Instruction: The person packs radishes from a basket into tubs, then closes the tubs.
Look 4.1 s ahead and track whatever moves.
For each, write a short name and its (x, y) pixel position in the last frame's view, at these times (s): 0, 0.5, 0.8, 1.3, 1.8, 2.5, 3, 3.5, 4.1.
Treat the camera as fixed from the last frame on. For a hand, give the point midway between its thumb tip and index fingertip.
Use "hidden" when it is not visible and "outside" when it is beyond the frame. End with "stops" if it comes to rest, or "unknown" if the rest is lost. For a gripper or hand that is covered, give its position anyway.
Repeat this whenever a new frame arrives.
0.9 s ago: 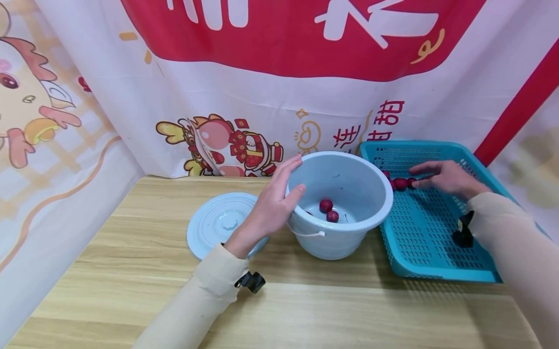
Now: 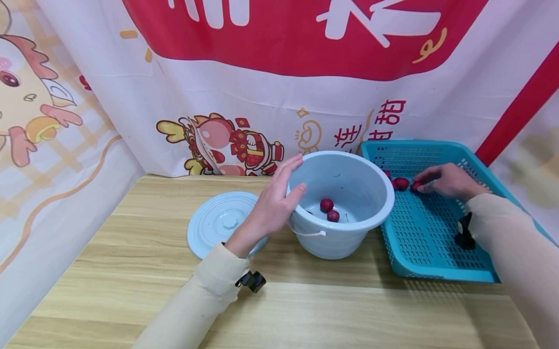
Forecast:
small red radish: (417, 185) (414, 172) (412, 165) (402, 155) (384, 150) (353, 160) (347, 165) (345, 170) (345, 173)
right hand: (411, 184) (408, 170) (405, 161) (397, 151) (381, 145) (349, 154) (341, 161) (340, 168) (339, 171)

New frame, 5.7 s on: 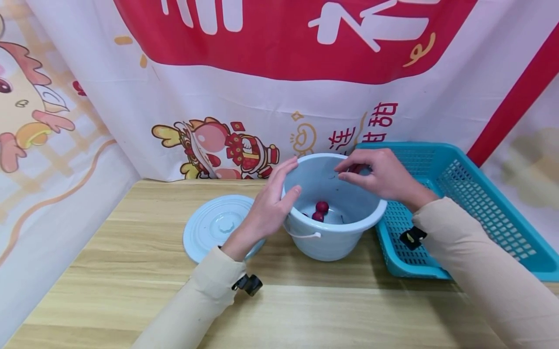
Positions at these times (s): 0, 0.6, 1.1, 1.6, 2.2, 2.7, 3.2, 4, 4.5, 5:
small red radish: (395, 185) (395, 185) (395, 185) (395, 185) (395, 185) (398, 184) (399, 186) (396, 163) (390, 148) (379, 143)
right hand: (334, 175) (351, 156) (373, 150) (386, 161) (394, 173) (394, 179) (395, 183) (388, 160) (381, 144) (373, 139)

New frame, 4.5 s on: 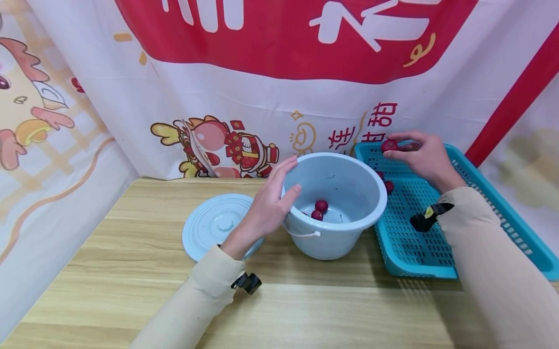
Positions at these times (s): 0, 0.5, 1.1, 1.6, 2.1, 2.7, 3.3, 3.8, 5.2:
small red radish: (390, 147) (379, 142) (361, 150) (349, 158) (340, 168) (337, 176) (337, 178) hidden hidden
right hand: (380, 143) (372, 139) (357, 146) (345, 155) (335, 166) (331, 175) (331, 177) (333, 178) (367, 147)

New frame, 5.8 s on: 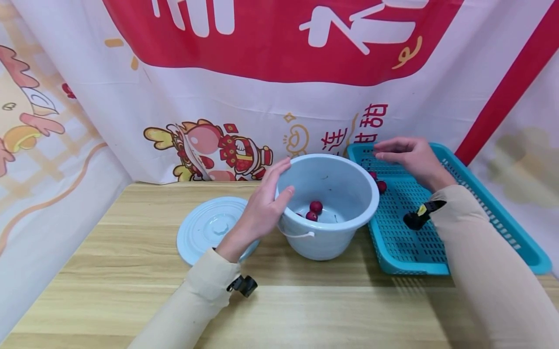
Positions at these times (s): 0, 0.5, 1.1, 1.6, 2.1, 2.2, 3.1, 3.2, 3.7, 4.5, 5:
small red radish: (382, 187) (382, 187) (382, 187) (382, 186) (380, 184) (380, 182) (379, 157) (378, 155) (376, 146) (360, 146) (344, 155)
right hand: (370, 150) (375, 154) (376, 171) (374, 183) (373, 183) (373, 182) (372, 153) (372, 150) (371, 141) (356, 141) (340, 152)

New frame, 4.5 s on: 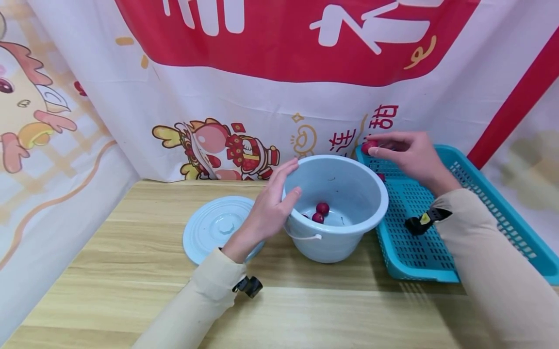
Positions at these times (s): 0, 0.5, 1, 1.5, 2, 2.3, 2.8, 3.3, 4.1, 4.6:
small red radish: (369, 147) (353, 156) (341, 166) (339, 171) (337, 175) (338, 176) (333, 221) hidden hidden hidden
right hand: (365, 143) (348, 153) (338, 164) (334, 169) (335, 175) (335, 176) (335, 177) (335, 175) (354, 150) (368, 145)

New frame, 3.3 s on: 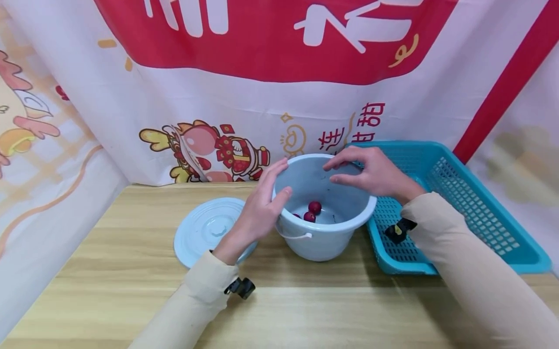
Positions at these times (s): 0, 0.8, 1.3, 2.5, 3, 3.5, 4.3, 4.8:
right hand: (324, 174) (342, 149) (356, 143) (370, 151) (371, 167) (372, 170) (369, 176) (369, 178)

